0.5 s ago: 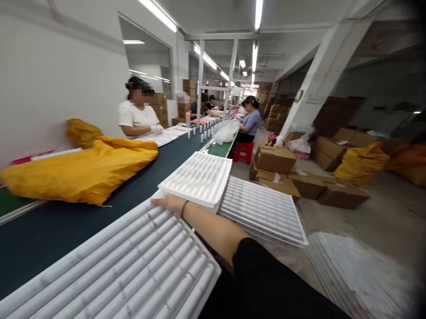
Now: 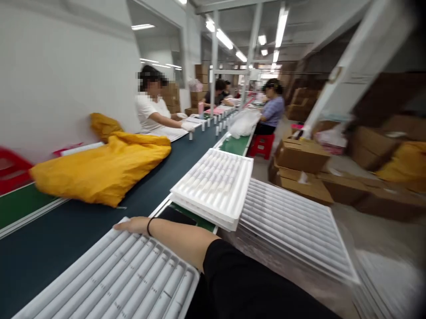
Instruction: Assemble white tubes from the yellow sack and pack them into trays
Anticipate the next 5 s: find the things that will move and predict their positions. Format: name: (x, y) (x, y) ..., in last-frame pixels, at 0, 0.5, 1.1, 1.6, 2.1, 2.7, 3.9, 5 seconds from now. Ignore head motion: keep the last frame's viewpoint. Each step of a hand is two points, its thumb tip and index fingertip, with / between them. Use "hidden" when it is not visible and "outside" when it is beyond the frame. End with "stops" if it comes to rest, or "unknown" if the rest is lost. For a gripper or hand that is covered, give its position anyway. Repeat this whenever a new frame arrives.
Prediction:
white tray full of printed tube sleeves: (116, 284) outside outside stops
translucent white tube: hidden hidden hidden hidden outside outside outside (143, 192)
printed white tube sleeve: hidden hidden (126, 224) outside outside (53, 316) outside (142, 201)
right hand: (109, 225)/(119, 230) (120, 238)/(122, 234) (129, 230)/(128, 225) outside (92, 296)/(51, 310) (95, 290)/(80, 291) outside (142, 207)/(148, 211)

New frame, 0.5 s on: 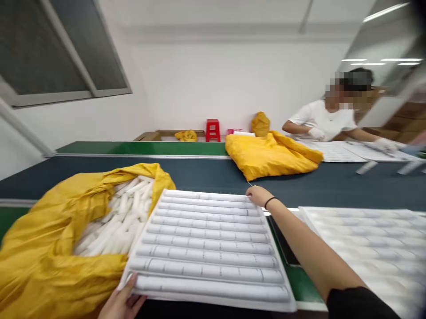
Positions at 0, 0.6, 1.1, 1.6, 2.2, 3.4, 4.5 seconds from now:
white tray full of printed tube sleeves: (206, 244) (214, 239) stops
translucent white tube: hidden hidden (180, 208) (218, 203) (224, 203) (216, 213) (274, 180)
printed white tube sleeve: hidden (253, 191) (224, 209) (238, 200) (240, 204) (232, 214) (270, 186)
left hand: (144, 272)/(143, 267) (137, 239)/(137, 237) (183, 220)/(183, 209) (221, 218)/(224, 204) (222, 218)/(227, 205) (220, 225)/(223, 216) (138, 212)/(137, 213)
right hand: (245, 195)/(246, 194) (252, 196)/(252, 193) (226, 213)/(225, 207) (245, 212)/(238, 201) (245, 211)/(239, 204) (236, 216)/(230, 219) (266, 189)/(267, 196)

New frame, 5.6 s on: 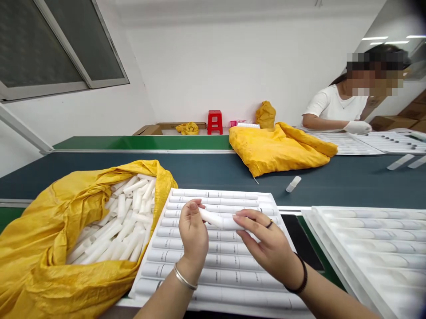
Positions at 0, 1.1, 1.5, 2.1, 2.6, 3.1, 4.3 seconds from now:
translucent white tube: (210, 217) (229, 211) (220, 219) (280, 189) (294, 182) stops
translucent white tube: hidden hidden hidden hidden (144, 214) (218, 223) (285, 183)
printed white tube sleeve: hidden hidden hidden (270, 220) (268, 212) (243, 219) (280, 190)
left hand: (194, 203)/(200, 203) (222, 237)/(232, 220) (222, 239)/(226, 207) (148, 212)/(150, 210) (143, 217)/(147, 216) (214, 231)/(220, 216) (128, 245)/(126, 246)
right hand: (244, 229)/(236, 217) (248, 223)/(241, 224) (244, 238)/(233, 223) unknown

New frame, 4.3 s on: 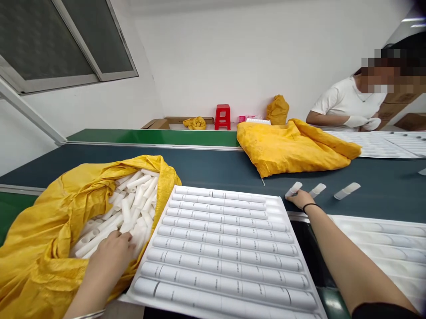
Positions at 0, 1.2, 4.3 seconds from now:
translucent white tube: (297, 186) (322, 187) (322, 187)
printed white tube sleeve: (290, 193) (317, 197) (317, 197)
left hand: (128, 242)/(127, 241) (213, 249)/(218, 235) (215, 270)/(214, 237)
right hand: (289, 192)/(293, 194) (246, 239)/(231, 228) unknown

